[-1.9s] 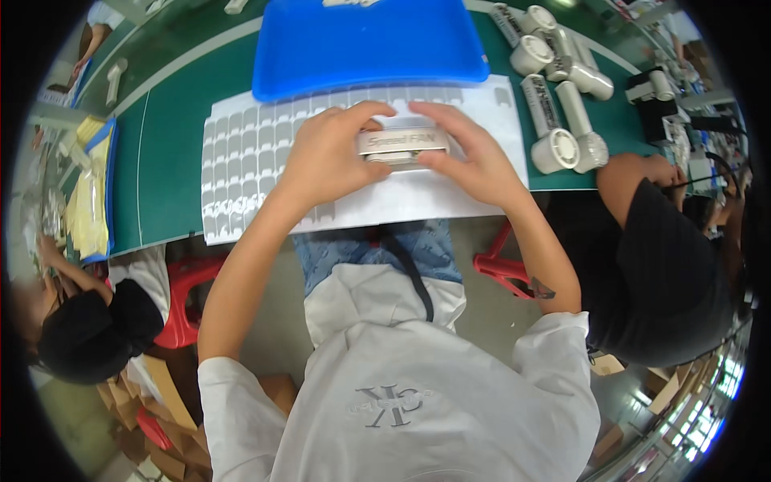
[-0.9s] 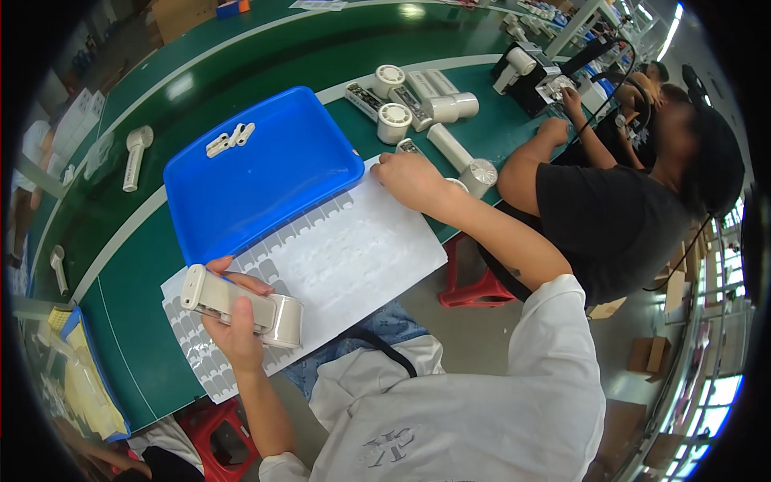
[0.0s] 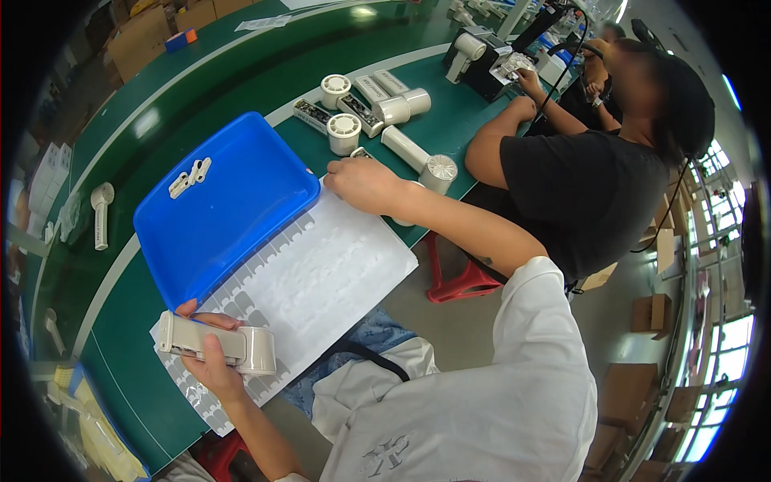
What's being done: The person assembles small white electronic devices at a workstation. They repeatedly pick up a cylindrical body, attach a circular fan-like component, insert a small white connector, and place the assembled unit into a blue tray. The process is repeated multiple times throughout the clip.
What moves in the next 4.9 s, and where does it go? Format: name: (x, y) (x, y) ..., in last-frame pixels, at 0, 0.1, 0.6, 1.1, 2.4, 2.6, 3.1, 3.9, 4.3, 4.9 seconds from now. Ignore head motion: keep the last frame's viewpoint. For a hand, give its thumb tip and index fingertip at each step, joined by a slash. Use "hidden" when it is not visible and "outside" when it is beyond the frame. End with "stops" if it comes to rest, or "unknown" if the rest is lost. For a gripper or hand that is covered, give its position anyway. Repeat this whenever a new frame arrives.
white handheld fan: (219, 343) (219, 342) (220, 344) (226, 337) (229, 335) (230, 335) (228, 341) (222, 335) (227, 330) (246, 299)
small gray sticker: hidden hidden hidden hidden (475, 62) (552, 42) (528, 45) (476, 57) (402, 159) (363, 204)
left hand: (211, 333)/(191, 300) (211, 333)/(191, 299) (215, 338)/(198, 304) (210, 328)/(207, 308) (211, 324)/(205, 303) (214, 324)/(208, 302) (217, 330)/(209, 312) (194, 323)/(199, 300) (224, 317)/(210, 293) (264, 288)/(250, 267)
right hand: (343, 189)/(339, 188) (343, 190)/(340, 190) (352, 194)/(344, 191) (353, 199)/(347, 195) (460, 71)/(465, 52) (535, 44)/(548, 37) (536, 41)/(550, 33) (479, 66)/(485, 58) (416, 161)/(420, 158) (375, 204)/(369, 185)

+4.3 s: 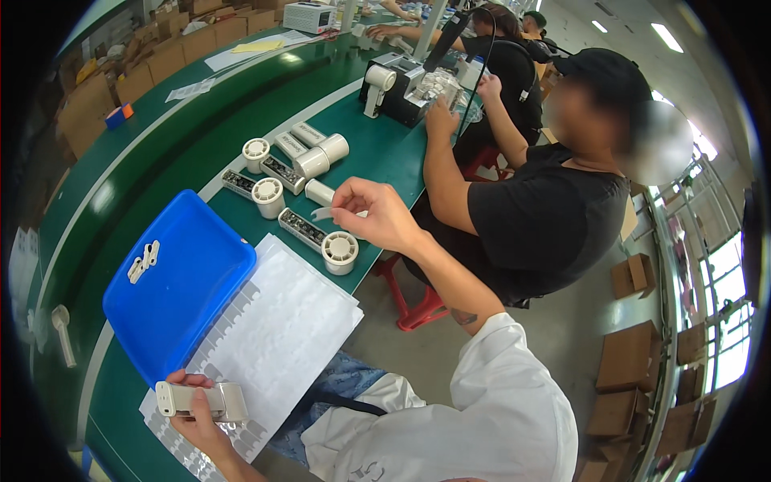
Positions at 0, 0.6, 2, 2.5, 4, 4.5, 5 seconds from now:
white handheld fan: (202, 401) (208, 372) (259, 349) (259, 348) (256, 351) (255, 351) (229, 371)
small gray sticker: (322, 213) (291, 266) (247, 357) (245, 356) (240, 358) (241, 357) (230, 370)
left hand: (197, 390)/(180, 370) (222, 360)/(206, 343) (274, 343)/(252, 331) (274, 344)/(251, 332) (268, 345)/(250, 335) (269, 348)/(252, 336) (251, 370)/(231, 357)
right hand: (333, 213)/(337, 209) (302, 264)/(293, 248) (259, 353)/(226, 322) (257, 351)/(223, 320) (256, 355)/(221, 333) (254, 355)/(222, 332) (270, 326)/(246, 312)

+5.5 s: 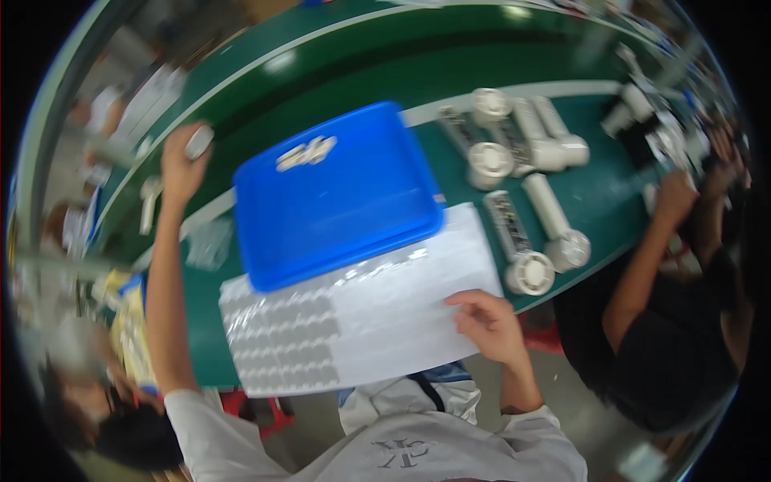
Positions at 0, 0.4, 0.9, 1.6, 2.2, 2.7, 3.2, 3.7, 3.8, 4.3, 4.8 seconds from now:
white handheld fan: (198, 143) (219, 126) (198, 158) stops
white handheld fan: (517, 245) (517, 245) (517, 245) (517, 245) (517, 245) (517, 245) (517, 245) (517, 245) (517, 245) (517, 245) (512, 260)
small gray sticker: (199, 143) (222, 131) hidden hidden hidden hidden hidden hidden hidden hidden hidden
clear plastic bag: (210, 243) (210, 243) (208, 356) (233, 469) (273, 473) (308, 472) (308, 472) (308, 472) hidden hidden hidden
left hand: (203, 150)/(201, 128) (224, 132)/(220, 115) (216, 245)/(207, 221) (247, 446)/(236, 451) outside (239, 402)/(224, 389) (293, 394)/(251, 347) (293, 386)/(253, 347) (294, 386)/(254, 348) (258, 359)/(236, 335) (377, 389)/(363, 352)
right hand: (455, 319)/(447, 302) (445, 317)/(439, 305) (438, 320)/(431, 307) (489, 277)/(483, 268) (509, 239)/(501, 228) (542, 266)/(541, 255) (513, 316)/(523, 289) (507, 312)/(512, 284) (502, 308)/(507, 280) (519, 259)/(527, 224) (512, 250)/(496, 170)

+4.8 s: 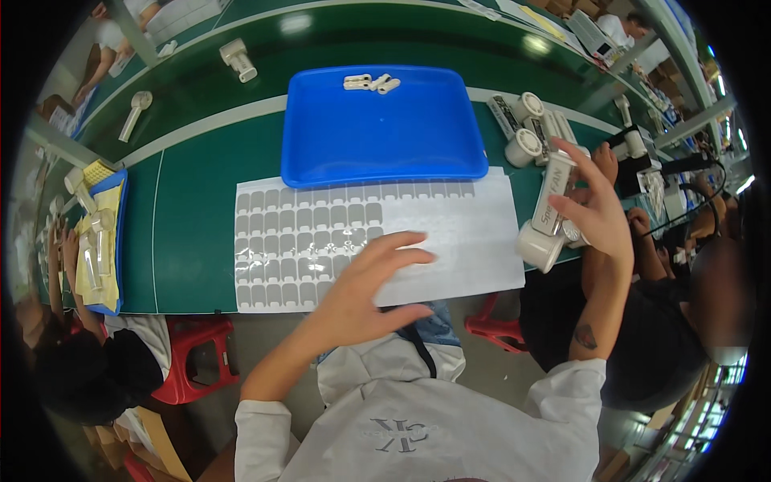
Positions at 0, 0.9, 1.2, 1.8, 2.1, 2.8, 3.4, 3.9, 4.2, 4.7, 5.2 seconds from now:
white handheld fan: (549, 211) (384, 230) (410, 222) (398, 205) (404, 208) (394, 212) (407, 212) (413, 211) (411, 213) (413, 224) (412, 244)
small white button cover: hidden (383, 105) (407, 117) (438, 195) (428, 193) (419, 196) (424, 206) (429, 207) (424, 211) (421, 228) (418, 249)
left hand: (420, 309)/(428, 257) (382, 271)/(367, 211) (403, 257)/(390, 199) (392, 231)/(388, 180) (417, 202)/(419, 180) (407, 210)/(401, 189) (404, 232)/(416, 195) (407, 227)/(418, 199) (408, 226)/(414, 202) (400, 240)/(409, 223) (404, 252)/(408, 230)
right hand: (552, 203)/(551, 143) (393, 109)/(390, 97) (414, 125)/(409, 109) (459, 202)/(450, 179) (446, 208)/(439, 185) (432, 203)/(426, 187) (441, 214)/(432, 201) (446, 219)/(436, 204) (442, 221)/(432, 208) (430, 238)/(424, 211) (420, 256)/(420, 222)

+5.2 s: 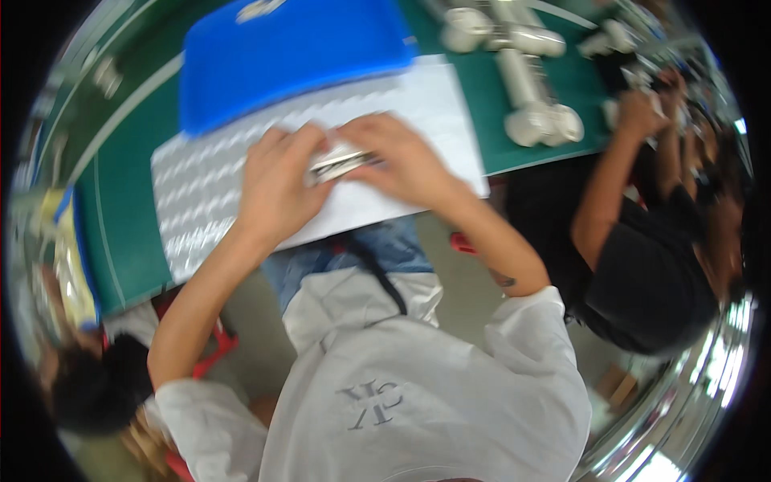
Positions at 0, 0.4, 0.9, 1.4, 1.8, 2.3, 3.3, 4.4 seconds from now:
white handheld fan: (335, 163) (344, 157) (350, 150) (295, 130) (218, 150) (211, 173) (216, 171) (247, 154)
small gray sticker: hidden (390, 90) (390, 90) (390, 90) (390, 90) (390, 90) (397, 92) (418, 100)
small white button cover: (342, 167) (349, 165) (351, 160) (291, 155) (207, 161) hidden hidden hidden
left hand: (329, 174)/(322, 147) (341, 174)/(329, 143) (344, 169)/(334, 131) (298, 163)/(277, 120) (186, 158)/(221, 118) (164, 184)/(205, 129) (161, 168)/(203, 110) (283, 151)/(274, 113)
right hand: (349, 176)/(338, 134) (356, 174)/(347, 134) (363, 167)/(349, 128) (400, 144)/(392, 111) (416, 110)/(411, 92) (407, 109)/(398, 89) (399, 107)/(391, 94) (445, 103)/(449, 92)

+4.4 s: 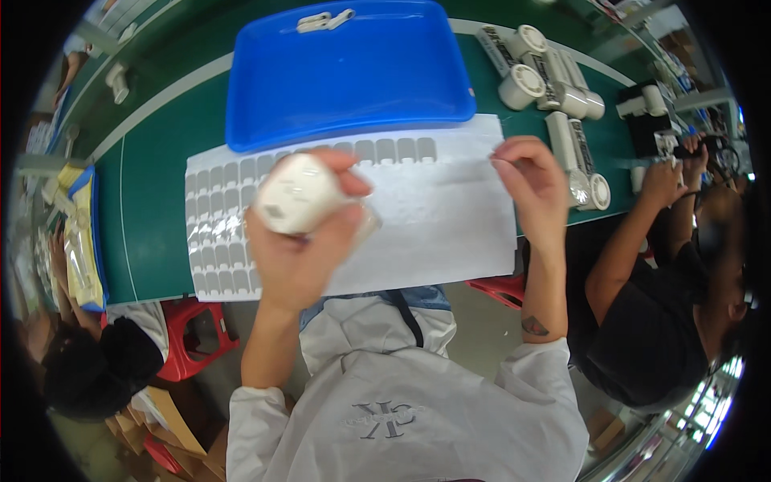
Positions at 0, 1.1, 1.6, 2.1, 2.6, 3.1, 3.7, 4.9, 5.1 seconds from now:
white handheld fan: (311, 200) (414, 224) (413, 223) (415, 222) (414, 220) (379, 213) (370, 71) (138, 70) (195, 27)
small gray sticker: (479, 170) (388, 248) (384, 244) (380, 235) (376, 231) (384, 209) (398, 40) (157, 78) hidden
left hand: (348, 204)/(344, 163) (446, 229)/(430, 205) (446, 232)/(431, 203) (446, 231)/(431, 203) (443, 230)/(428, 202) (401, 226)/(405, 203) (396, 102)/(403, 65) (150, 91)/(162, 61) (179, 58)/(200, 29)
right hand: (496, 166)/(501, 157) (428, 238)/(441, 178) (426, 235)/(437, 176) (426, 232)/(431, 181) (422, 226)/(423, 182) (455, 189)/(444, 160) (466, 211)/(463, 190) (470, 214)/(466, 205) (474, 213)/(469, 203)

